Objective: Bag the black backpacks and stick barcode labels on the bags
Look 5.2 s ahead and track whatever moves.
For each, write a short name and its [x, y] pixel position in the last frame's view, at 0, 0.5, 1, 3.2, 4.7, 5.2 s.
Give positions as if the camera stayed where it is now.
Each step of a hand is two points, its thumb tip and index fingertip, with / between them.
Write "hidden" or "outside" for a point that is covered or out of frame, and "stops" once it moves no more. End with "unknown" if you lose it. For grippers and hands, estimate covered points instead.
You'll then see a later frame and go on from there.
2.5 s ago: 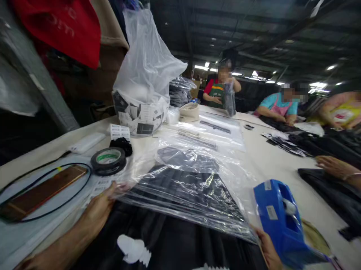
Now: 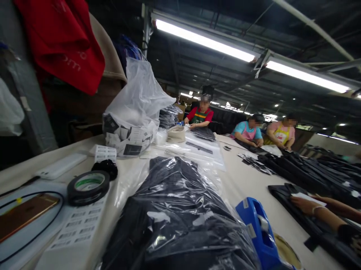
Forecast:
black backpack: hidden [173, 223] [175, 221] hidden [181, 222] [181, 222]
clear plastic bag: hidden [172, 232] [172, 231] hidden [183, 227] [184, 225]

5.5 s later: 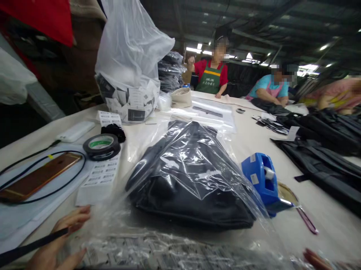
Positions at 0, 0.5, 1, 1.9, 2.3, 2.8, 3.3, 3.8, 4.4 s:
black backpack: [190, 176] [190, 171] [188, 169] [180, 170] [178, 166] stops
clear plastic bag: [190, 174] [190, 173] [190, 173] [191, 178] [193, 174] [193, 178] [191, 172] [189, 167] [187, 168]

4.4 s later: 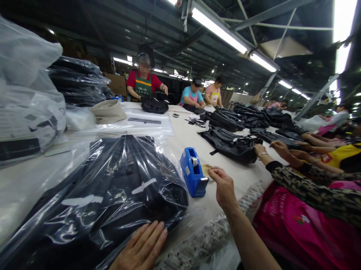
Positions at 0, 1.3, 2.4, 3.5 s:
black backpack: [110, 199] [100, 206] [100, 207] [108, 206]
clear plastic bag: [110, 197] [101, 206] [100, 207] [108, 204]
left hand: [149, 256]/[165, 236] [149, 258]/[166, 236] [150, 256]/[164, 235] outside
right hand: [208, 170]/[208, 178] [175, 218]/[178, 225] [188, 205]/[186, 197] [183, 244]/[166, 241]

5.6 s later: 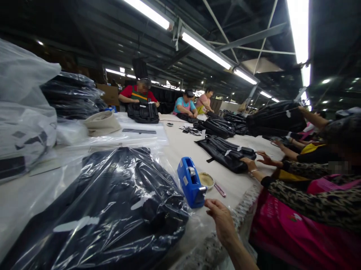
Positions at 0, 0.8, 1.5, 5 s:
black backpack: hidden [96, 235] [78, 244] [116, 209]
clear plastic bag: hidden [97, 232] [79, 240] [116, 206]

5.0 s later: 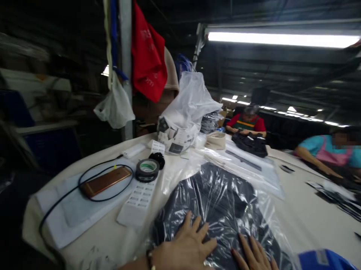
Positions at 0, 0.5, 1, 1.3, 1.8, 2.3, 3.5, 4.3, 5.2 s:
black backpack: [217, 221] [202, 198] stops
clear plastic bag: [217, 218] [203, 196] stops
sheet of barcode labels: [137, 201] [137, 201] [138, 200] [135, 193] [140, 191] [139, 197] [139, 192] stops
small barcode label: hidden hidden hidden hidden hidden [138, 192] [220, 180] [224, 186] [224, 189]
left hand: outside/[217, 244] [132, 197]/[128, 198] [133, 206]/[133, 203] [132, 203]/[135, 199] [135, 201]/[138, 200] [136, 199]/[141, 197] [220, 177]/[214, 179] [224, 186]/[222, 186] [222, 188]/[221, 189]

